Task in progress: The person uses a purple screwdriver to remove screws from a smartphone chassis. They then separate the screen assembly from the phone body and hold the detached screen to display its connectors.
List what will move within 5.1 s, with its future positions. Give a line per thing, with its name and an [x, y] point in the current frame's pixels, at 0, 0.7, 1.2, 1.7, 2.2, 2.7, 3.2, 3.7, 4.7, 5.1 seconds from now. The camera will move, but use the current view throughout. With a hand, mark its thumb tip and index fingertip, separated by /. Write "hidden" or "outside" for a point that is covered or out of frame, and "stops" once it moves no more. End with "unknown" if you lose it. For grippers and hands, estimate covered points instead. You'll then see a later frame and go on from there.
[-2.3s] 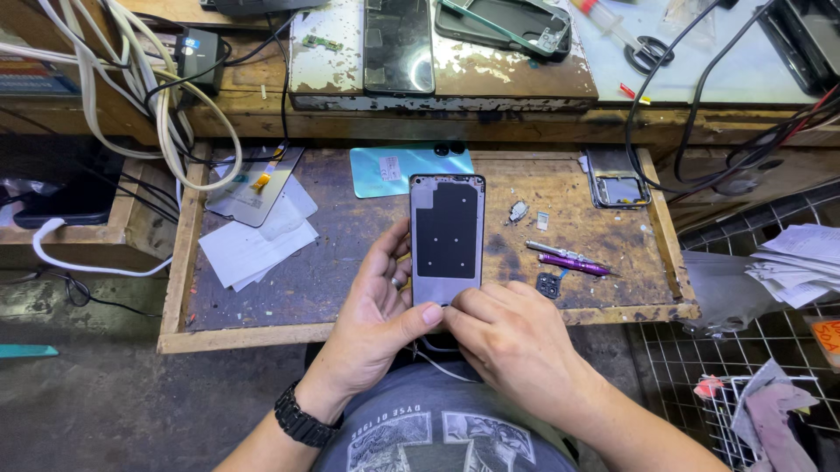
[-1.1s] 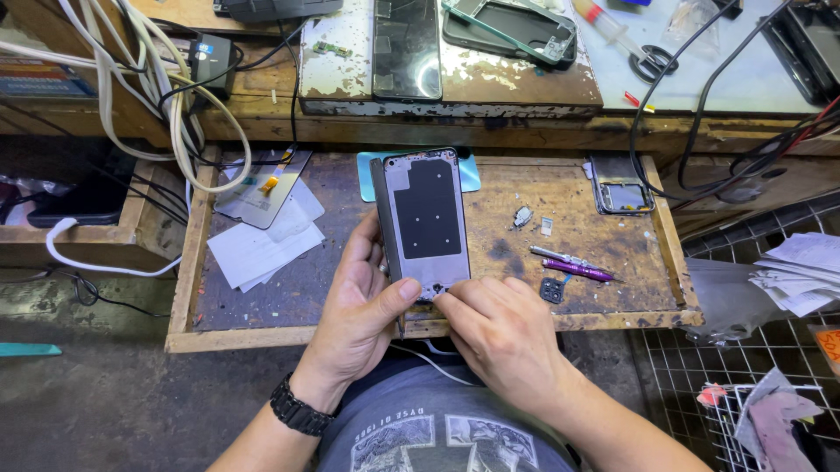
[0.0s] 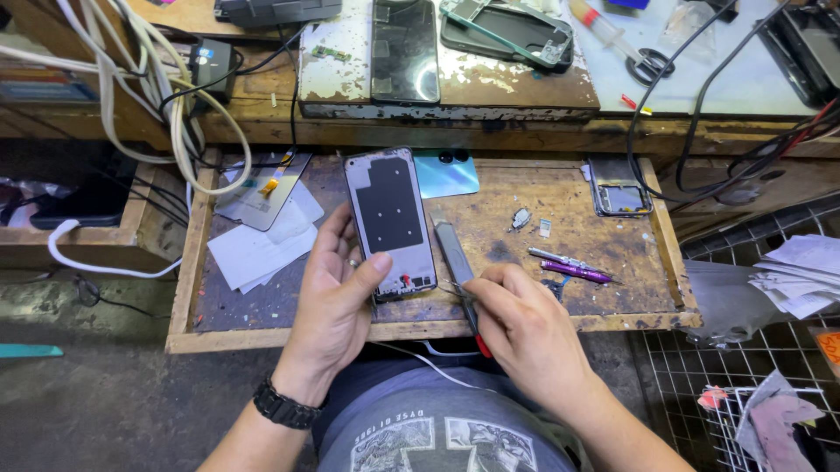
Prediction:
silver phone chassis with black pad: [390, 223] [419, 203] [422, 202] [474, 203] [493, 228] [507, 239] [503, 248] [501, 250] [275, 259] [264, 267]
dark screen panel with flex connector: hidden [370, 203] [353, 215] [349, 214] [364, 241] [358, 242] [361, 259] [369, 263] [366, 269] [343, 256]
black tweezers: [459, 292] [457, 247] [454, 257] [518, 240] [544, 255] [556, 271] [554, 278] [552, 280] [422, 321] [383, 303]
left hand: [387, 256]/[361, 198] [401, 260]/[385, 185] [365, 246]/[369, 198] [356, 229]/[359, 199] [357, 244]/[359, 223] [340, 260]/[344, 215] [345, 266]/[347, 232] [369, 270]/[355, 245] [266, 256]/[257, 214] [257, 263]/[248, 219]
right hand: [481, 309]/[471, 282] [438, 255]/[439, 244] [443, 262]/[450, 253] [488, 250]/[484, 239] [517, 272]/[510, 262] [530, 284]/[522, 274] [528, 290]/[520, 283] [528, 291]/[515, 288] [446, 327]/[430, 302] [401, 306]/[377, 287]

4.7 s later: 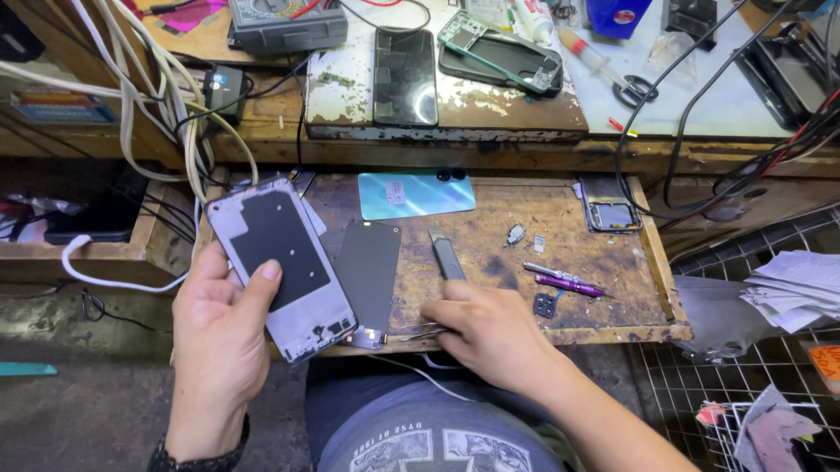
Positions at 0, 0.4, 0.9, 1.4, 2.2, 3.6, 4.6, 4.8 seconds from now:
silver phone chassis with black pad: [281, 269] [270, 277] [339, 313] [370, 306] [433, 316] [440, 321] [435, 319] [435, 313]
dark screen panel with flex connector: [366, 281] [347, 267] [340, 266] stops
black tweezers: [420, 330] [383, 314] [426, 293] hidden hidden hidden hidden hidden
gray utility knife with red end: [451, 269] [451, 269] [447, 290] [462, 295] [612, 289] [593, 286] stops
left hand: [273, 266]/[264, 226] [264, 272]/[256, 232] [334, 296]/[334, 261] [368, 287]/[372, 256] [456, 326]/[434, 258] [456, 350]/[444, 299] [457, 352]/[464, 324] [447, 353]/[462, 317]
right hand: [443, 337]/[428, 312] [400, 316]/[376, 299] [441, 300]/[433, 282] [492, 281]/[494, 266] [613, 306]/[631, 284] [509, 312]/[501, 282] [523, 312]/[511, 286] [529, 311]/[516, 285]

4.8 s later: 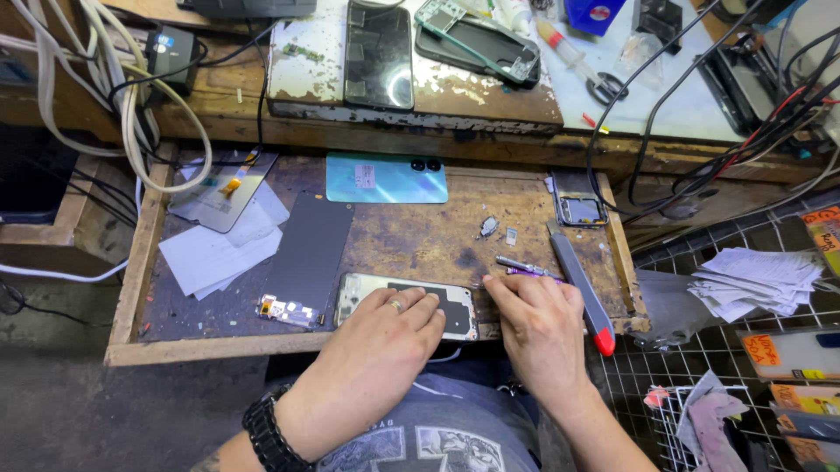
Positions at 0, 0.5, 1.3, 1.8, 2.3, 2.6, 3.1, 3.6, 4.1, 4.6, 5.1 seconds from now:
purple screwdriver: [535, 274] [535, 274] [535, 274] [535, 274] [535, 274] [535, 274] [521, 263] [512, 308] [505, 334] stops
silver screwdriver: [522, 265] [522, 265] [522, 265] [522, 265] [522, 265] [522, 265] [509, 250] [525, 257] stops
right hand: [500, 305]/[488, 279] [495, 306]/[482, 283] [483, 295]/[468, 274] [483, 296]/[467, 271] [507, 328]/[496, 306] [531, 314]/[524, 290] [546, 282]/[546, 267] [505, 314]/[515, 302] [498, 330]/[497, 315] stops

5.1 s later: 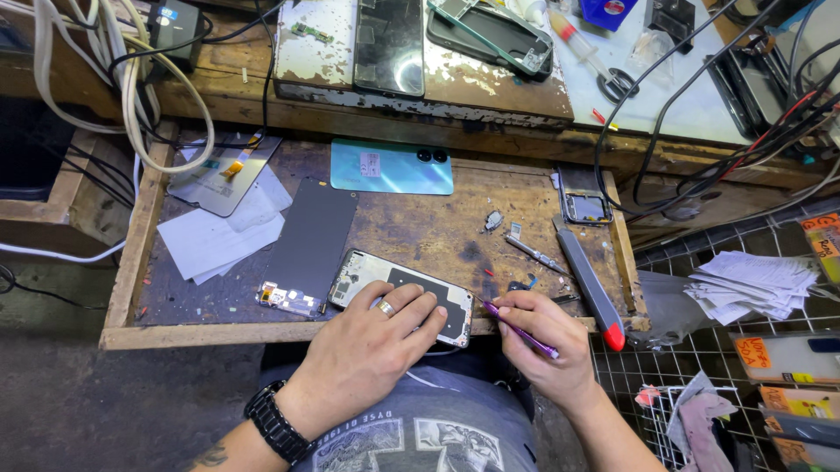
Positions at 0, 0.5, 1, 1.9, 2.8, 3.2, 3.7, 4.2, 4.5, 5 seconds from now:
purple screwdriver: [521, 329] [524, 334] [519, 328] [509, 315] [474, 297] [489, 300] [476, 297] [480, 295] [473, 292] [456, 284]
right hand: [504, 326]/[502, 311] [506, 327]/[507, 313] [501, 323]/[501, 307] [490, 312]/[487, 297] [463, 298]/[462, 285] [472, 302]/[469, 290] [461, 298]/[458, 288] [460, 295]/[457, 283] [455, 293]/[452, 279] [444, 285]/[440, 271]

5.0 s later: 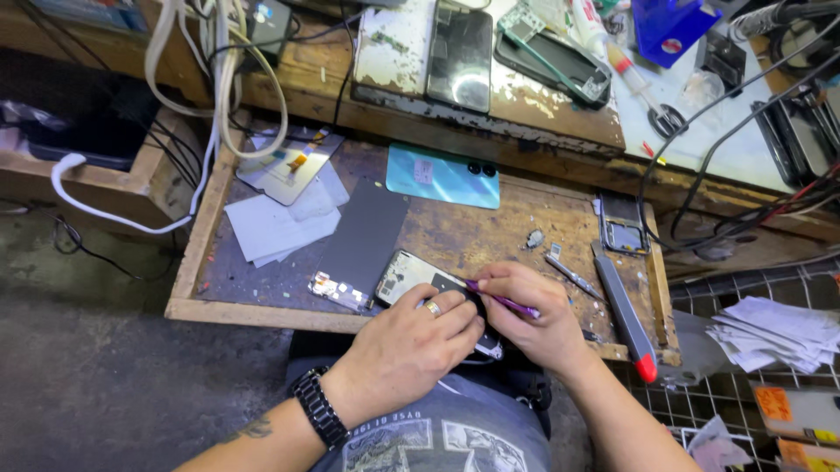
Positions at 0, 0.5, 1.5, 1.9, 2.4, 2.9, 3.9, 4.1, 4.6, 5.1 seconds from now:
purple screwdriver: [504, 300] [514, 302] [505, 297] [484, 285] [503, 300] [504, 300] [483, 282] [471, 274] [476, 280] [466, 271]
right hand: [489, 300]/[488, 286] [494, 303]/[491, 292] [485, 299]/[483, 285] [472, 289]/[466, 275] [484, 300]/[482, 289] [485, 300]/[482, 288] [465, 284]/[461, 273] [461, 279]/[457, 266] [459, 281]/[455, 271] [451, 272]/[449, 262]

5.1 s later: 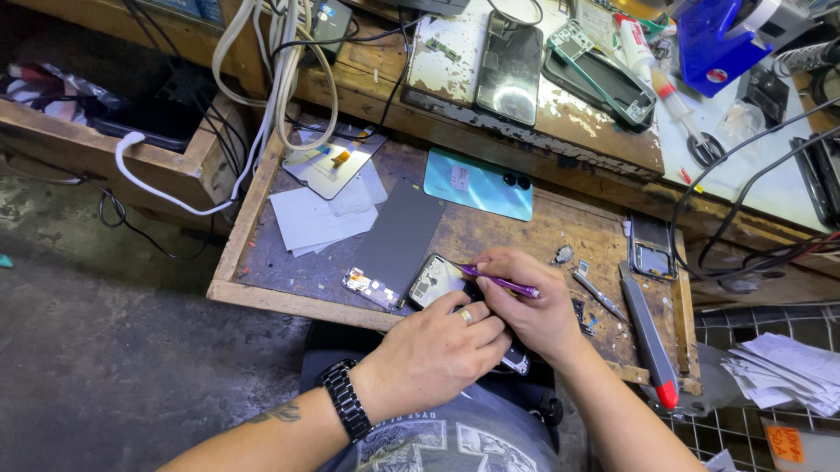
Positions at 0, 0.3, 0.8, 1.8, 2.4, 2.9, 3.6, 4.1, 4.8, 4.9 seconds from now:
silver phone chassis with black pad: [469, 313] [469, 314] [472, 317] [475, 326] [473, 324] [471, 321] [470, 319] [472, 323] [496, 372] [488, 372]
purple screwdriver: [501, 282] [492, 278] [515, 276] [509, 290] [499, 279] [490, 271] [538, 300] [546, 316] [558, 340] [545, 352]
left hand: [486, 360]/[496, 341] [484, 361]/[497, 343] [487, 362]/[505, 339] [482, 377]/[508, 350] [484, 373]/[506, 346] [480, 372]/[502, 346] [478, 368]/[499, 342] [479, 372]/[504, 347] [477, 418]/[498, 385] [470, 420]/[488, 385]
right hand: [486, 282]/[485, 271] [476, 280]/[473, 270] [494, 279]/[488, 268] [489, 290]/[500, 269] [484, 259]/[506, 248] [466, 273]/[484, 238] [507, 308]/[534, 287] [458, 260]/[489, 228] [533, 339]/[523, 315] [518, 343]/[508, 318]

